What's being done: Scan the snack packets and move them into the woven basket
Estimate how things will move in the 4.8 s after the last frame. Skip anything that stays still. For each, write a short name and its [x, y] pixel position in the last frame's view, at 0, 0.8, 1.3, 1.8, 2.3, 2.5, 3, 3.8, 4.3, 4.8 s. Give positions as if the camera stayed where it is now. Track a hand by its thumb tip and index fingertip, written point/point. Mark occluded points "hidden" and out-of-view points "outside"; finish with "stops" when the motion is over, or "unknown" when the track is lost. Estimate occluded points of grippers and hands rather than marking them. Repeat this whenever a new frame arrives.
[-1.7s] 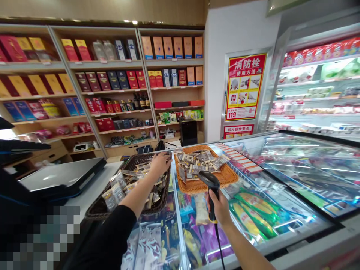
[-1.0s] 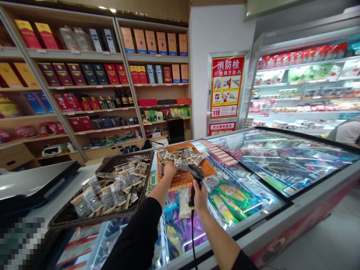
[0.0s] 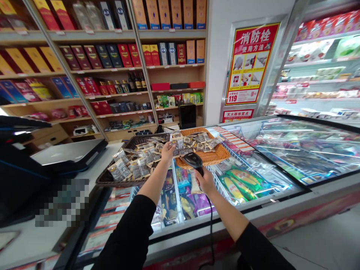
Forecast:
black handheld barcode scanner: [195, 164] [199, 165] [207, 162] [211, 159] [204, 160] [202, 161] [202, 163] [202, 162] [206, 162] [205, 163]
clear snack packet: [177, 143] [171, 144] [173, 144] [152, 165] [152, 165] [152, 165] [152, 165] [152, 165] [152, 165] hidden
clear snack packet: hidden hidden hidden [189, 151] [185, 150] [185, 153] [189, 150] [187, 149] [171, 141] [176, 147]
left hand: [177, 144]/[174, 143] [166, 142]/[163, 139] [175, 149]/[177, 144] [191, 155]/[186, 151] [187, 153]/[188, 151] [186, 155]/[188, 152] [187, 155]/[188, 152] [187, 156]/[188, 152] [169, 146]/[165, 138] [175, 149]/[172, 148]
right hand: [193, 171]/[195, 174] [197, 168]/[198, 173] [206, 163]/[205, 168] [210, 160]/[208, 166] [203, 163]/[202, 169] [201, 166]/[200, 171] [201, 166]/[200, 172] [201, 167]/[199, 174] [204, 165]/[204, 170] [204, 164]/[203, 170]

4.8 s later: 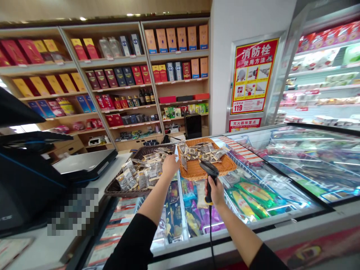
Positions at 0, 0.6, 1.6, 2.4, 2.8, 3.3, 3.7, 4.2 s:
black handheld barcode scanner: [210, 174] [203, 174] [205, 175] [237, 167] [234, 164] [220, 167] [191, 176] [190, 177]
clear snack packet: [181, 157] [186, 152] [155, 156] [147, 167] [147, 167] hidden hidden hidden
clear snack packet: hidden hidden hidden [218, 153] [221, 151] [193, 149] [173, 159] [173, 160]
left hand: [180, 160]/[178, 158] [184, 158]/[182, 157] [150, 161]/[150, 155] unknown
right hand: [209, 176]/[209, 182] [202, 179]/[202, 186] [203, 179]/[204, 185] [235, 166]/[235, 173] [231, 165]/[231, 173] [218, 169]/[218, 174] [190, 179]/[191, 185] [188, 183]/[190, 188]

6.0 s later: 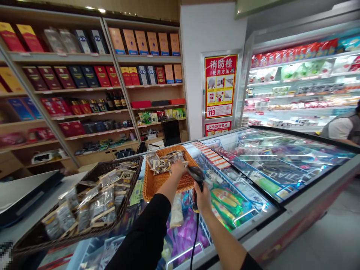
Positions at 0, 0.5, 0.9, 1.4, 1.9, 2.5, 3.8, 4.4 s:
black handheld barcode scanner: [197, 178] [197, 180] [179, 185] [159, 193] [161, 193] [193, 182] [162, 190] [164, 189]
clear snack packet: [183, 165] [183, 169] [149, 174] [147, 173] [141, 166] hidden hidden hidden
clear snack packet: hidden hidden hidden hidden hidden [162, 168] [150, 171] [142, 165]
left hand: [188, 171]/[180, 162] [183, 177]/[184, 175] [148, 172]/[148, 173] [146, 178]/[147, 175] [134, 176]/[138, 170] [159, 176]/[165, 170] [149, 178]/[152, 173] [134, 178]/[140, 167]
right hand: [195, 181]/[195, 188] [195, 182]/[195, 189] [177, 190]/[178, 196] [156, 201]/[157, 209] [158, 201]/[160, 207] [190, 185]/[192, 191] [159, 194]/[161, 201] [161, 196]/[163, 201]

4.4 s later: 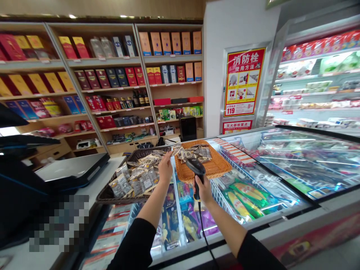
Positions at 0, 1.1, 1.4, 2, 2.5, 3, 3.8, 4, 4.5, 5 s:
black handheld barcode scanner: [197, 171] [223, 166] [218, 168] [186, 179] [191, 178] [216, 167] [214, 169] [210, 170] [189, 172] [190, 172]
clear snack packet: hidden [186, 152] [175, 151] [169, 162] [155, 160] hidden hidden hidden hidden hidden
left hand: [169, 161]/[173, 153] [188, 153]/[188, 154] [175, 154]/[175, 155] [169, 164]/[168, 169] [156, 162]/[152, 159] [171, 155]/[173, 150] unknown
right hand: [196, 176]/[196, 181] [220, 169]/[220, 175] [216, 170]/[217, 177] [185, 183]/[186, 187] [189, 183]/[190, 189] [214, 170]/[215, 176] [212, 171]/[213, 177] [209, 172]/[210, 178] [189, 175]/[188, 179] [189, 177]/[187, 180]

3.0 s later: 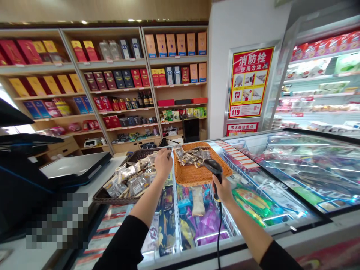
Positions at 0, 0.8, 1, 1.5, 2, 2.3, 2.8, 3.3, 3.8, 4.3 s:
black handheld barcode scanner: [214, 171] [213, 173] [209, 174] [186, 175] [187, 176] [189, 177] [211, 172] [221, 170] [219, 171] [200, 174]
clear snack packet: hidden hidden [175, 157] [177, 164] [177, 163] [178, 161] [143, 163] hidden hidden hidden
clear snack packet: hidden hidden hidden hidden hidden hidden hidden [194, 159] [186, 158] [177, 157]
right hand: [212, 174]/[213, 180] [210, 175]/[212, 182] [207, 176]/[208, 182] [185, 179]/[185, 182] [185, 181]/[184, 184] [187, 182]/[186, 185] [208, 173]/[209, 180] [218, 173]/[218, 181] [217, 173]/[216, 179] [199, 179]/[200, 185]

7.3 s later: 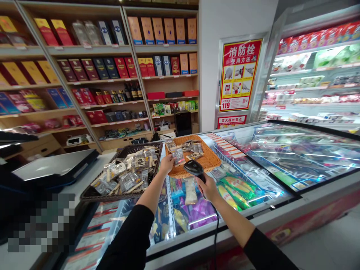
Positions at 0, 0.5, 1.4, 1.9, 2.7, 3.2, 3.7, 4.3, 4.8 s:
black handheld barcode scanner: [196, 171] [198, 171] [217, 166] [216, 164] [185, 171] [184, 170] [198, 166] [215, 163] [215, 163]
clear snack packet: hidden [192, 157] [192, 157] [191, 151] [168, 155] [170, 157] [129, 159] hidden hidden
left hand: [177, 158]/[177, 160] [171, 157]/[174, 155] [184, 165]/[190, 161] [193, 159]/[195, 155] [168, 160]/[167, 159] [166, 163]/[169, 161] [136, 166]/[143, 155] [196, 152]/[194, 148] [194, 150]/[193, 151]
right hand: [196, 177]/[196, 179] [198, 177]/[200, 181] [216, 167]/[215, 173] [215, 165]/[214, 172] [183, 173]/[184, 178] [183, 176]/[182, 179] [196, 169]/[197, 175] [213, 165]/[213, 172] [213, 164]/[213, 172]

